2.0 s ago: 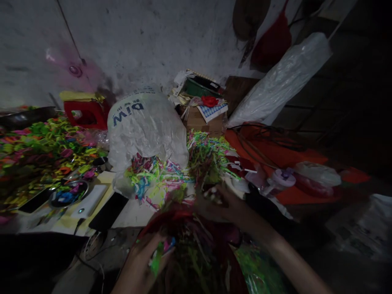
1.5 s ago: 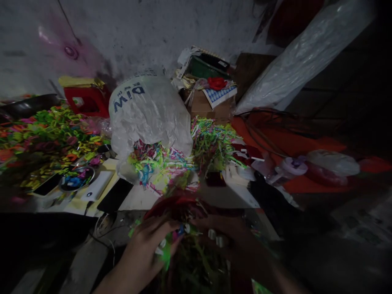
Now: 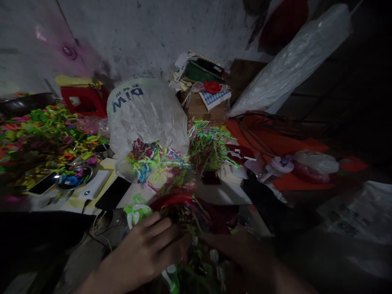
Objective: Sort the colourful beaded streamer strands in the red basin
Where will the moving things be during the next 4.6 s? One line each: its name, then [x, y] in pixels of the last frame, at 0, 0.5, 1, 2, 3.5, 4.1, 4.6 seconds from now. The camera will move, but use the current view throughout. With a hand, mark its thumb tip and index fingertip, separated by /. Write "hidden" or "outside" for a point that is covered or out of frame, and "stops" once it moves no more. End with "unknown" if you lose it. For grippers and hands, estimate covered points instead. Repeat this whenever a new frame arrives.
bunch of green and white plastic pieces: [171, 276] [173, 273] [156, 235] [167, 241] [157, 240] [164, 240] [170, 241]
handful of small white beads: [214, 256] hidden hidden [189, 219] hidden [185, 213] [183, 223]
left hand: [183, 244]/[192, 238] [172, 251]/[188, 238] [159, 233]/[169, 213] [153, 235]/[179, 215] [145, 239]/[163, 214] [154, 231]/[179, 209] [154, 226]/[182, 210]
right hand: [211, 263]/[192, 243] [205, 265]/[188, 250] [234, 210]/[232, 219] [189, 226]/[184, 217] [226, 189]/[224, 200] [189, 220]/[179, 208] [188, 230]/[178, 223]

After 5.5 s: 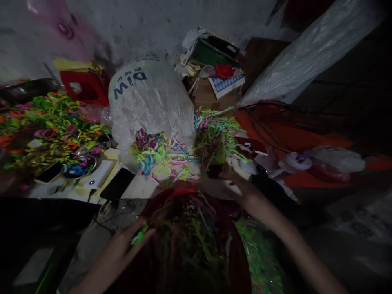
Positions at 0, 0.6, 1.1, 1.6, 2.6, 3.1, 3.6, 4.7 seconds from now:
bunch of green and white plastic pieces: [139, 238] [152, 244] hidden hidden hidden hidden hidden hidden
handful of small white and coloured beads: hidden hidden hidden hidden hidden [192, 211] [186, 206] [191, 197]
left hand: [151, 231]/[152, 229] [149, 250]/[159, 230] [170, 239]/[177, 233] [180, 290]/[192, 268] [187, 285]/[196, 281] [193, 288]/[201, 280] [194, 291]/[201, 283] [188, 292]/[195, 285]
right hand: [224, 187]/[220, 176] [180, 231]/[176, 219] [195, 209]/[186, 210] [194, 209]/[191, 210] [194, 220]/[191, 216] [189, 219]/[192, 219] [185, 210]/[186, 204] [185, 201]/[186, 198]

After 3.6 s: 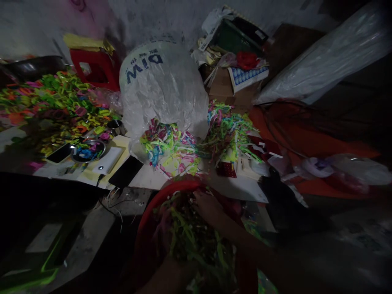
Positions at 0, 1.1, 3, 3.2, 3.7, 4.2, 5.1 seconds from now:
bunch of green and white plastic pieces: hidden hidden hidden hidden hidden [179, 258] [195, 231]
handful of small white and coloured beads: [194, 201] [200, 192] [194, 207] [190, 206] [193, 202] [196, 198] [220, 231]
left hand: [202, 285]/[210, 278] [195, 284]/[203, 279] outside/[208, 288] outside/[206, 289] outside/[207, 285] [191, 250]/[195, 251] [181, 211]/[205, 208]
right hand: [193, 204]/[193, 198] [195, 196]/[194, 193] [192, 211]/[193, 207] [191, 212]/[191, 209] [185, 215]/[187, 209] [191, 208]/[190, 203] [227, 221]/[210, 212]

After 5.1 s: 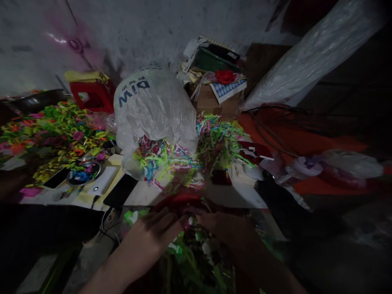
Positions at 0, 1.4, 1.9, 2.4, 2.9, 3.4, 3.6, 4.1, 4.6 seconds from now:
bunch of green and white plastic pieces: [178, 246] hidden [169, 241] [173, 245] [185, 249] [163, 226] [170, 224] [178, 222] [181, 226]
handful of small white and coloured beads: [203, 243] [218, 178] [202, 227] [197, 241] [196, 258] [214, 199] [220, 180] [199, 226] [194, 228]
left hand: [165, 226]/[188, 220] [152, 232]/[173, 217] [155, 232]/[182, 213] [158, 223]/[182, 216] [171, 234]/[190, 227] [168, 227]/[171, 222] [174, 226]/[175, 227] [179, 223]/[181, 220] [161, 226]/[183, 214]
right hand: [210, 232]/[194, 224] [211, 181]/[212, 179] [201, 233]/[189, 216] [206, 229]/[189, 216] [202, 250]/[187, 241] [243, 170]/[236, 170] [214, 183]/[211, 178] [192, 226]/[181, 218] [194, 229]/[179, 216]

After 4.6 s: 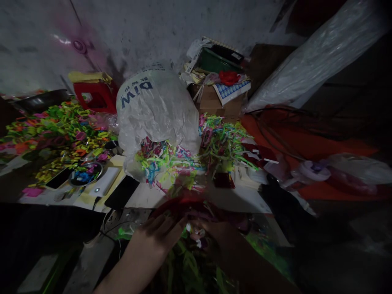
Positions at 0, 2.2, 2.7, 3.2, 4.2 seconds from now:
left hand: [163, 232]/[186, 221] [166, 230]/[179, 224] [172, 235]/[181, 229] [193, 239]/[196, 224] [197, 248]/[201, 228]
right hand: [197, 237]/[182, 222] [232, 174]/[235, 175] unknown

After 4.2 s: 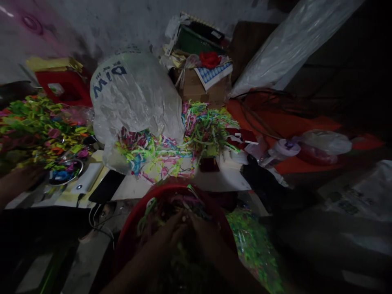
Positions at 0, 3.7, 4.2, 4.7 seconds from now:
bunch of pink and green streamer strands: [175, 249] [164, 271] [163, 285] [166, 269]

